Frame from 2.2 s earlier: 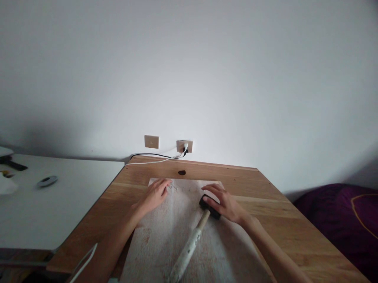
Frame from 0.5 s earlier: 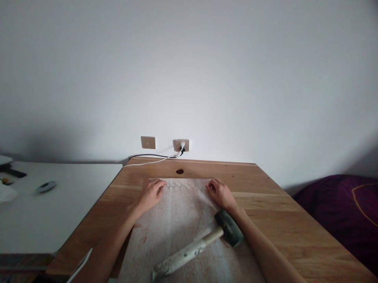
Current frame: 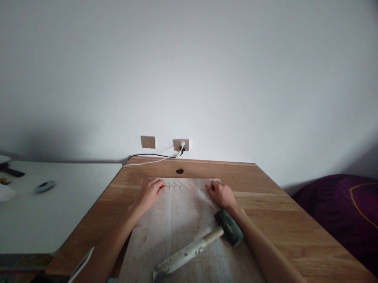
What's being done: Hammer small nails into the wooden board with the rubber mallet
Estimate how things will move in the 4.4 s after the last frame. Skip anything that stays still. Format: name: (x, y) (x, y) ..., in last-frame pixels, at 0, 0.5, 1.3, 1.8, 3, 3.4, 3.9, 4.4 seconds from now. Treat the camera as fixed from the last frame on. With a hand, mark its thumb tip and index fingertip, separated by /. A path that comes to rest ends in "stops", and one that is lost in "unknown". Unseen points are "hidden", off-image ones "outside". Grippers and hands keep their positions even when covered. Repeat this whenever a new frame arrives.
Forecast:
left hand: (165, 186)/(165, 189) (172, 191)/(169, 194) (169, 186)/(172, 185) (167, 188)/(173, 186) (172, 186)/(172, 189) (170, 187)/(171, 190) stops
right hand: (208, 185)/(211, 191) (208, 185)/(211, 190) (208, 185)/(211, 190) (208, 184)/(209, 187) (203, 184)/(204, 189) (177, 198)/(180, 203) (178, 185)/(180, 186) (174, 192)/(174, 185)

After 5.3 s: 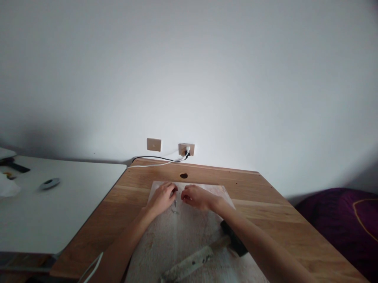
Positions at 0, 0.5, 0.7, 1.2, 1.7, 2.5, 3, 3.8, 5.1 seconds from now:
right hand: (186, 200)/(182, 202) (184, 195)/(184, 188) (183, 196)/(183, 188) (191, 196)/(187, 199) (192, 193)/(194, 188) (197, 192)/(192, 194) (200, 191)/(203, 193) (201, 201)/(198, 201) (208, 193)/(205, 195)

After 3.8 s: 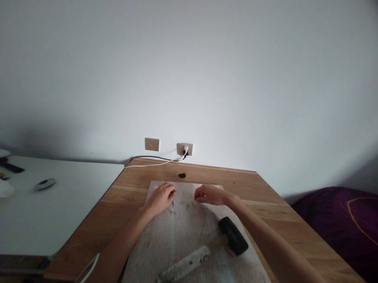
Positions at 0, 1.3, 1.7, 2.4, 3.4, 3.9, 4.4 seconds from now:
right hand: (198, 200)/(196, 201) (205, 192)/(203, 195) (206, 195)/(201, 198) (219, 193)/(215, 193) (229, 199)/(227, 201) (229, 200)/(228, 201) (233, 198)/(230, 200)

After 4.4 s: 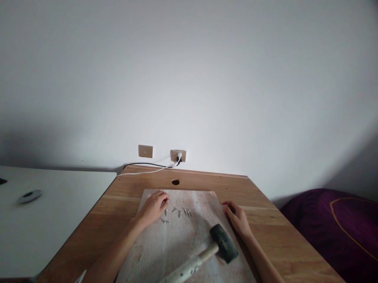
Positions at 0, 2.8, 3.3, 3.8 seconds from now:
whitish wooden board: (181, 237) (121, 240) (121, 239) (141, 239)
left hand: (166, 201)/(169, 203) (50, 239)/(49, 240) (56, 231)/(56, 234) (80, 236)/(81, 234)
right hand: (225, 205)/(222, 207) (176, 243)/(175, 233) (169, 257)/(170, 238) (191, 256)/(188, 233)

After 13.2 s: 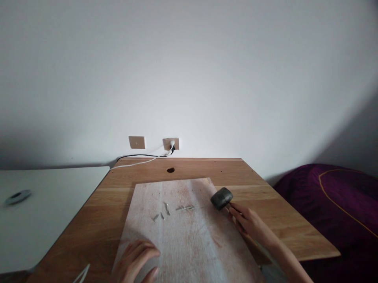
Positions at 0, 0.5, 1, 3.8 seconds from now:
right hand: (229, 208)/(230, 218) (224, 215)/(220, 218) (228, 221)/(226, 222) (227, 219)/(227, 224)

